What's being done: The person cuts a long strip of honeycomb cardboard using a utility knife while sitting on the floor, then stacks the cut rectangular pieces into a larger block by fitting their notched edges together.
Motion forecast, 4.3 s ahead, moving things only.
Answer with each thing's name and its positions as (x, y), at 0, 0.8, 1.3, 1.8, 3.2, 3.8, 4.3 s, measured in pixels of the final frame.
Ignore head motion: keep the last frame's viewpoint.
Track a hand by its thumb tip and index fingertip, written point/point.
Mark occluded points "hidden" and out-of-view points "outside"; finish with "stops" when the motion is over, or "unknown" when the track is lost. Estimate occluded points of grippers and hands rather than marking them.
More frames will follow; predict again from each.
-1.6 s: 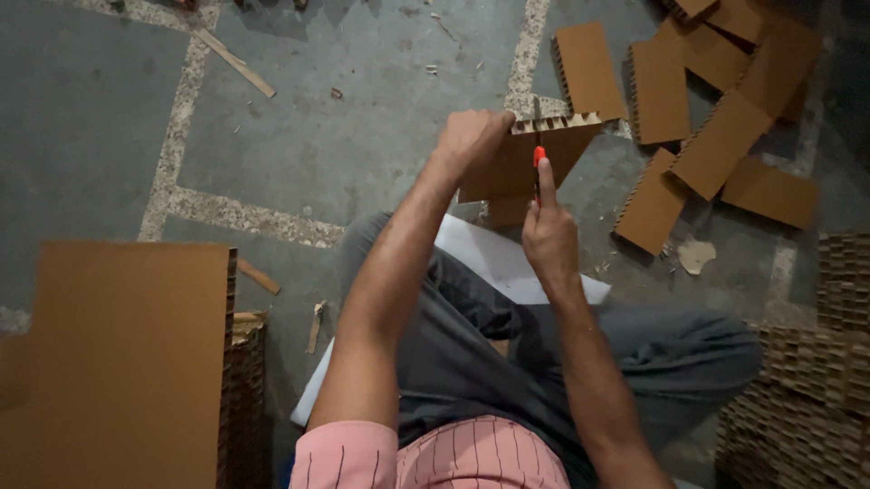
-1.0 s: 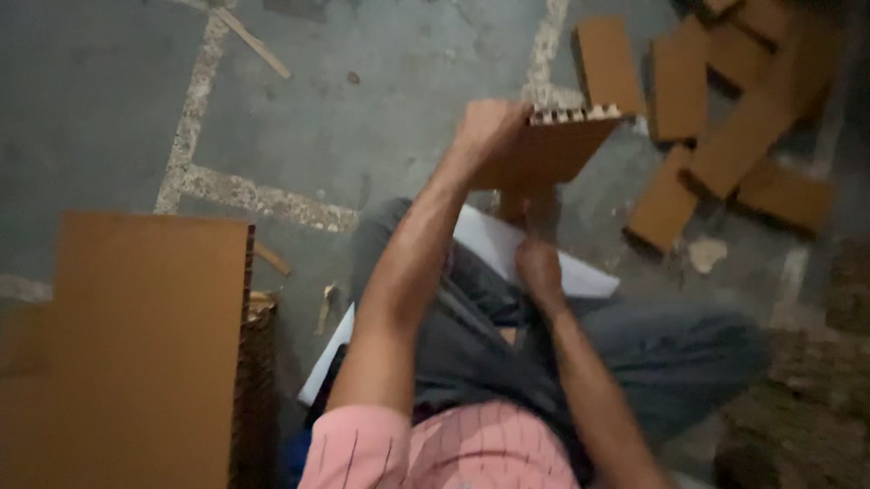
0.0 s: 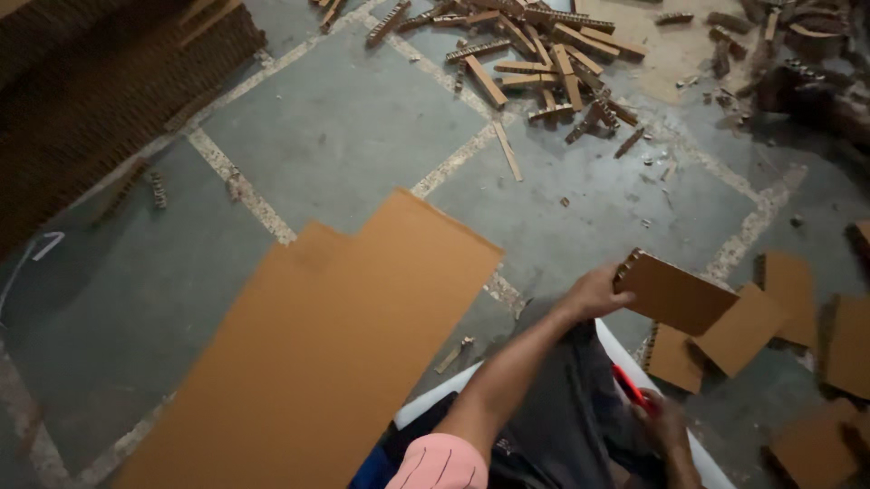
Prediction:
orange utility knife: (628, 386) (619, 370) (612, 416) stops
block of stacked honeycomb cardboard pieces: hidden hidden hidden hidden (717, 320) (725, 296) (729, 299)
rectangular honeycomb cardboard piece: (676, 293) (653, 268) (616, 281) (659, 291) hidden hidden hidden
left hand: (632, 298)/(628, 270) (617, 276)/(604, 256) (579, 253)/(576, 248) (655, 258)/(639, 244) (719, 301)/(721, 268) (742, 343)/(748, 293) (735, 340)/(752, 297)
right hand: (627, 399)/(634, 382) (615, 367)/(612, 357) (665, 404)/(682, 397) (710, 361)/(768, 380) (695, 362)/(697, 352) (722, 373)/(711, 372) outside

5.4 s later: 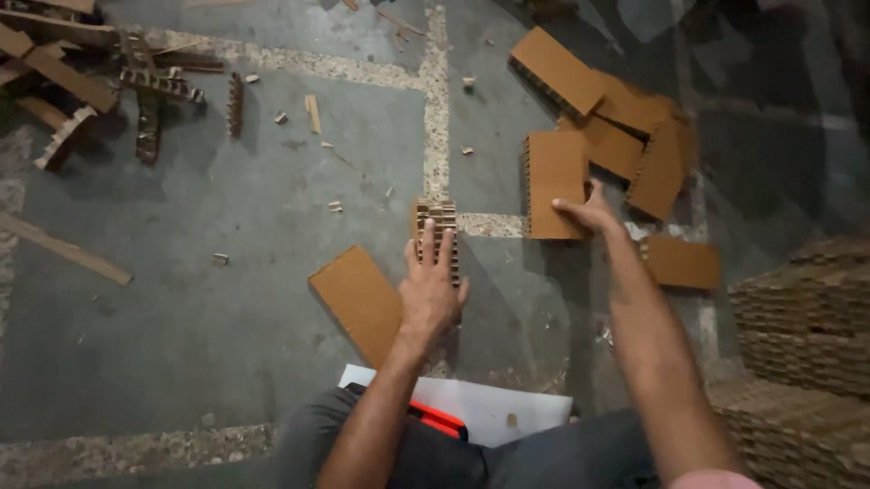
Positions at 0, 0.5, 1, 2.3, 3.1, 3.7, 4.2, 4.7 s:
block of stacked honeycomb cardboard pieces: (435, 251) (455, 254) (452, 243) (452, 246) (458, 244) (459, 243) (465, 242) (467, 246)
rectangular honeycomb cardboard piece: (682, 262) (682, 262) (682, 262) (772, 170) (683, 119) (665, 90) (608, 136) (508, 152)
rectangular honeycomb cardboard piece: (659, 170) (659, 170) (659, 170) (659, 170) (657, 210) (597, 260) stops
left hand: (466, 282)/(448, 227) (481, 272)/(445, 223) (496, 294)/(466, 238) (496, 296)/(467, 240) (501, 298)/(474, 242) (502, 293)/(476, 237) (510, 288)/(483, 233) (511, 288)/(483, 234)
right hand: (554, 201)/(590, 171) (485, 270)/(499, 242) (581, 227)/(579, 218) (748, 217)/(788, 202) (713, 167)/(698, 154) (688, 118)/(703, 91) (627, 144)/(632, 112) (519, 184)/(543, 164)

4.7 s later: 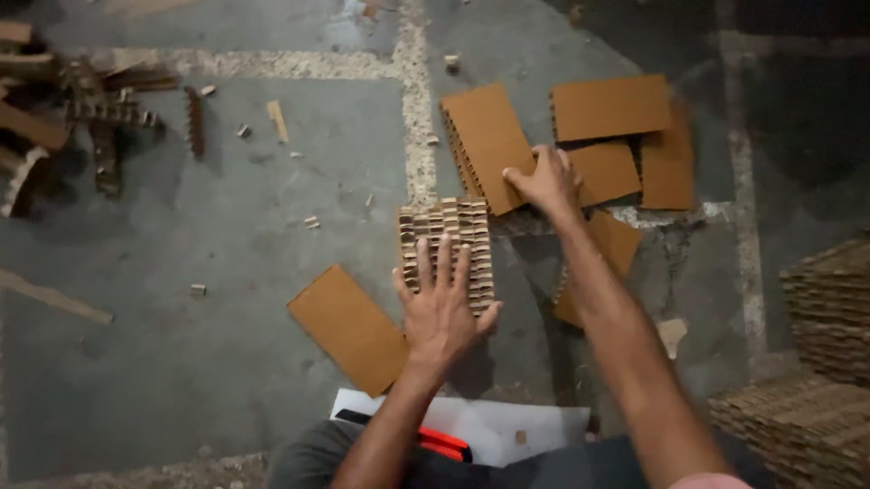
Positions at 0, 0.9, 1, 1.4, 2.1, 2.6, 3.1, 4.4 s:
block of stacked honeycomb cardboard pieces: (446, 261) (458, 263) (454, 269) (457, 273) (459, 268) (453, 274) (475, 264) (471, 271)
rectangular honeycomb cardboard piece: (606, 258) (606, 258) (606, 258) (595, 270) (573, 213) (556, 264) hidden hidden
rectangular honeycomb cardboard piece: (610, 107) (610, 107) (610, 107) (610, 107) (610, 107) (610, 107) (601, 103) (646, 234)
rectangular honeycomb cardboard piece: (666, 163) (666, 163) (666, 163) (666, 163) (666, 163) (666, 163) (666, 163) (608, 197)
right hand: (510, 176)/(537, 151) (526, 279)/(524, 267) (537, 274)/(552, 252) (583, 267)/(650, 248) (576, 228)/(573, 170) (557, 285)/(569, 232) (597, 158)/(617, 89) (634, 255)/(688, 217)

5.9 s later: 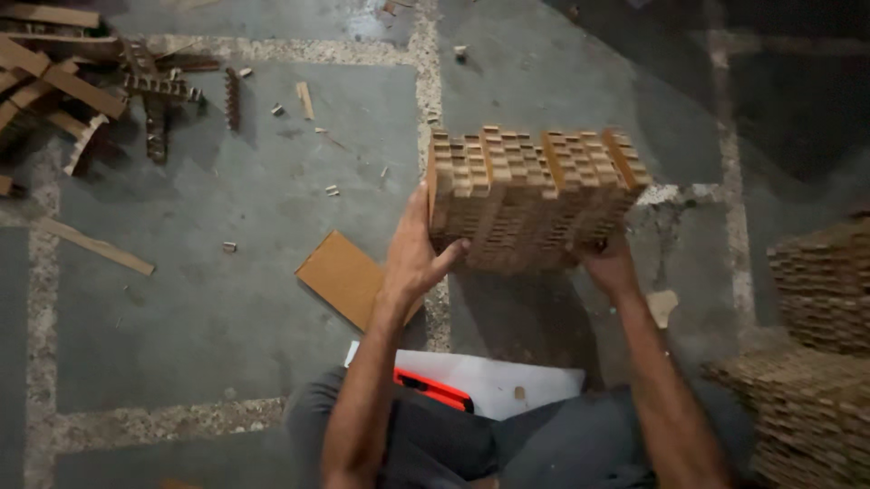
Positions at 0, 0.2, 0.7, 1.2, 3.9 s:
block of stacked honeycomb cardboard pieces: (530, 197) (523, 212) (519, 212) (496, 238) outside
left hand: (462, 244)/(418, 187) (454, 257)/(420, 194) (461, 256)/(421, 190) (449, 243)/(424, 229) outside
right hand: (572, 242)/(578, 228) (547, 253)/(556, 222) (540, 251)/(548, 227) (540, 245)/(542, 241) outside

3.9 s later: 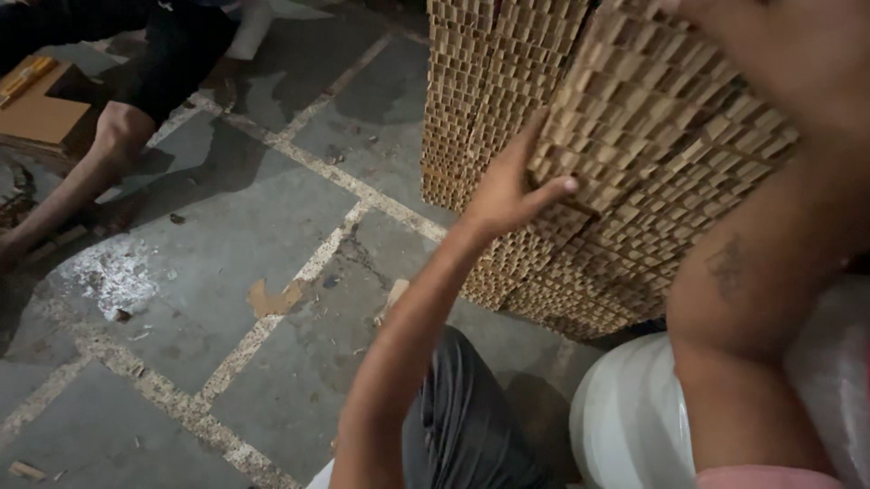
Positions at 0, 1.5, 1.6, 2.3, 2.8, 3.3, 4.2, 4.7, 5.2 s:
orange utility knife: hidden outside outside outside outside (268, 444) (270, 436) (286, 421) (282, 414)
flat rectangular cardboard piece: outside outside outside outside outside (284, 449) (275, 458) (266, 469) (245, 488)
left hand: (578, 184)/(545, 107) outside outside outside outside outside unknown
right hand: (693, 9)/(696, 2) outside outside (194, 483)/(197, 461) outside/(204, 486) (295, 456)/(304, 412) (295, 448)/(297, 407) (296, 427)/(306, 395) (292, 418)/(300, 398)

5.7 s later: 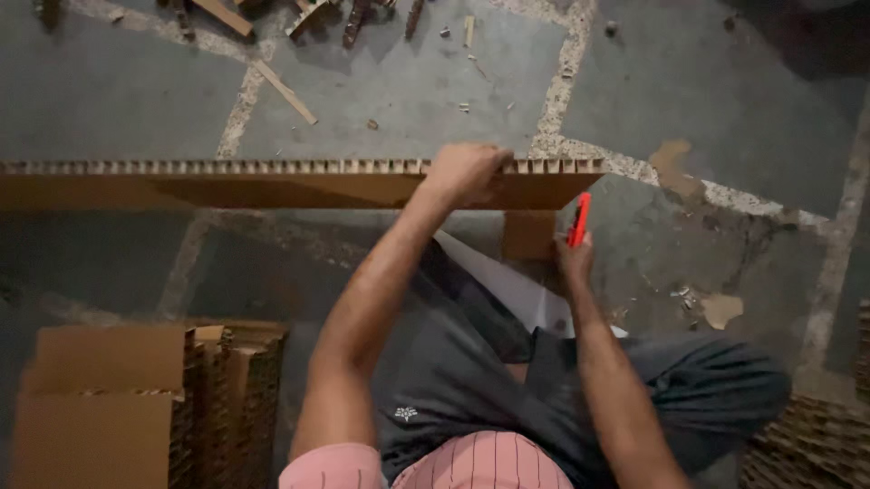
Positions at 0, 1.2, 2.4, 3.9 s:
orange utility knife: (580, 220) (582, 199) (557, 243) (643, 232)
long honeycomb cardboard strip: (299, 185) (353, 184) (312, 177) (318, 173)
left hand: (494, 180)/(503, 164) (528, 162)/(519, 137) (518, 156)/(509, 136) (495, 154)/(492, 141)
right hand: (558, 227)/(571, 227) (570, 234)/(589, 198) (554, 256)/(568, 227) (621, 246)/(651, 215)

